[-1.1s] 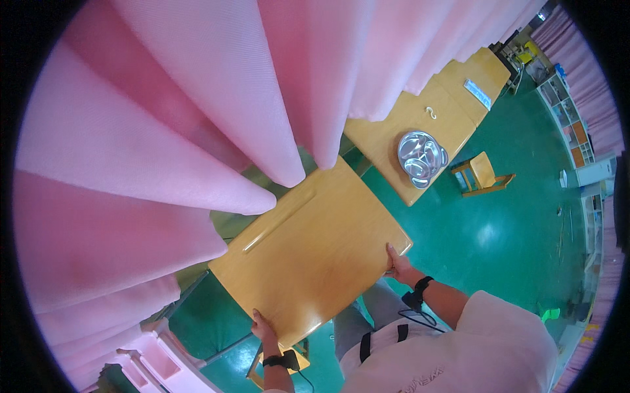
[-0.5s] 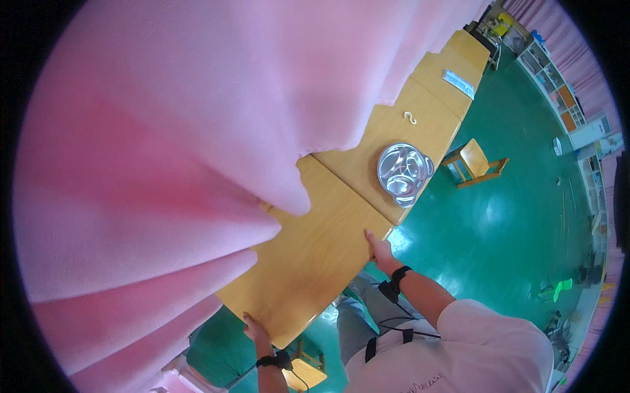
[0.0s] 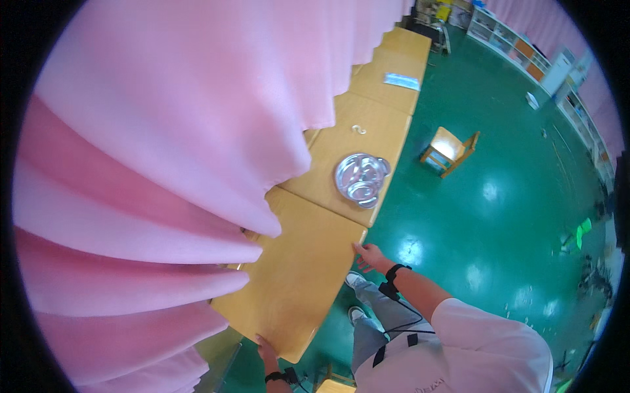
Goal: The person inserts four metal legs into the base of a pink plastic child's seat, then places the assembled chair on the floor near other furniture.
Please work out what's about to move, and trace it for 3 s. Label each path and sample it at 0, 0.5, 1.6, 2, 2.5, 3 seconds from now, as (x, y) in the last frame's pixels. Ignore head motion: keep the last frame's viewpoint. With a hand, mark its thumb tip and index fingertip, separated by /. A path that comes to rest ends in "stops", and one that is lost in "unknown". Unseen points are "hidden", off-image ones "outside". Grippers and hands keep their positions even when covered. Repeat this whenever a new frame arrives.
wooden school desk: (292, 270) (286, 258) stops
small wooden chair: (449, 149) (449, 149) (449, 149) (449, 149) (444, 157) (439, 162)
left hand: (257, 337)/(263, 338) (280, 341)/(266, 337) (410, 206)/(406, 214) (418, 192)/(417, 199) (494, 232)/(489, 239) (534, 259)/(531, 260)
right hand: (355, 246)/(359, 254) (480, 275)/(475, 277) (489, 161)/(487, 166) (470, 152)/(471, 157) (462, 165)/(460, 164) (455, 160)/(453, 161)

